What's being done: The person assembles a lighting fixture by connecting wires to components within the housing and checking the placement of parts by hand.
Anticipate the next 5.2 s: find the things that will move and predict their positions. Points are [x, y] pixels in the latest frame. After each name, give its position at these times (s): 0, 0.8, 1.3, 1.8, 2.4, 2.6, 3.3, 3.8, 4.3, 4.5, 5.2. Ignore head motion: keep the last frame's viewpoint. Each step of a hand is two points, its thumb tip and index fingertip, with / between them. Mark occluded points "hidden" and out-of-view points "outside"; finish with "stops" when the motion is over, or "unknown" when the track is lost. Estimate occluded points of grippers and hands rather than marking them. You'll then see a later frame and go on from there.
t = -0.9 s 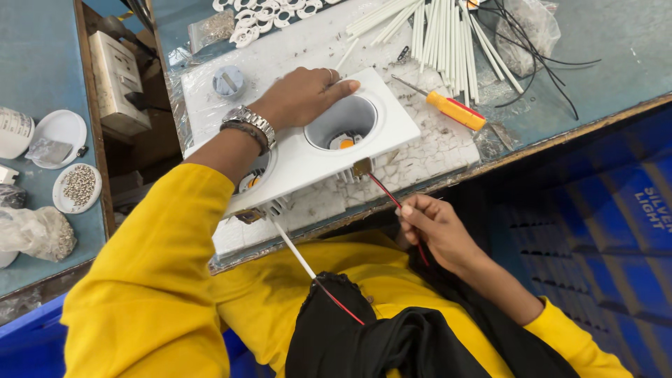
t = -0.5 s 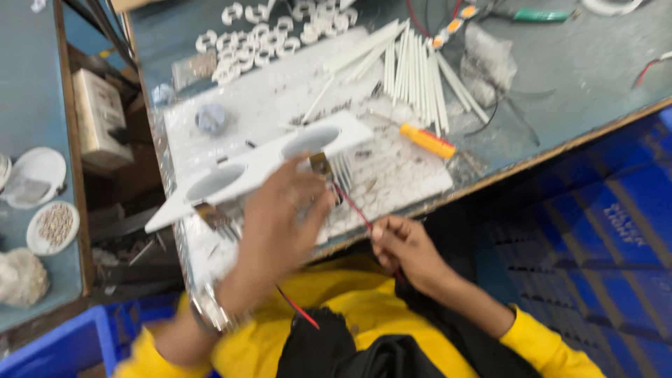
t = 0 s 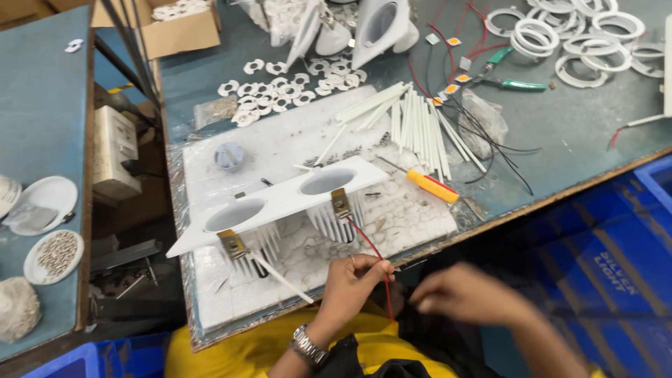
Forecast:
white insulating sleeve: hidden hidden [418, 144] [414, 248] [412, 252] [411, 252] [417, 249] [425, 233] [388, 226] [392, 225] [388, 232]
left hand: [385, 264]/[390, 272] [377, 264]/[374, 263] [381, 266]/[380, 278] [366, 230]/[363, 228] [369, 235]/[366, 233] [375, 242]/[372, 240] [387, 239]/[394, 240] [348, 210]/[381, 206] outside/[289, 377] [137, 253]/[133, 229] [236, 266]/[223, 234]
right hand: [422, 293]/[419, 292] [344, 106]/[344, 106] [422, 117]/[415, 108] [414, 257]/[411, 244] [413, 261]/[409, 248] [412, 258]/[408, 247] [417, 253]/[417, 243] [378, 230]/[378, 222] [347, 225]/[349, 217] [346, 224]/[346, 221] [345, 216]/[354, 220]

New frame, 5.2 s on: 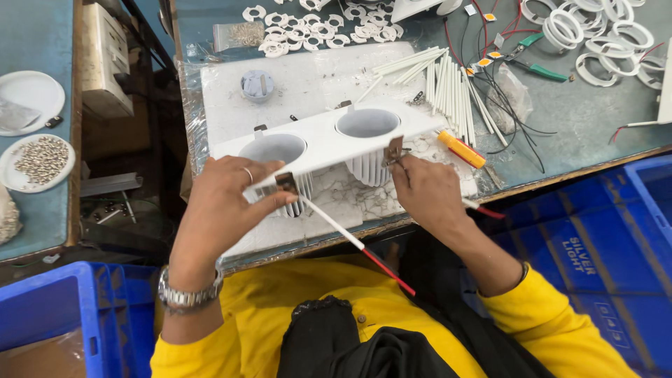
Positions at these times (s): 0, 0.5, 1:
white twin downlight fixture: [323, 147] [330, 179] [338, 191]
white insulating sleeve: [439, 189] [408, 250] [415, 256]
left hand: [295, 201]/[280, 166] [307, 267]/[302, 224] [370, 151]/[349, 121]
right hand: [396, 168]/[402, 174] [404, 201]/[407, 209] [401, 228]/[401, 225]

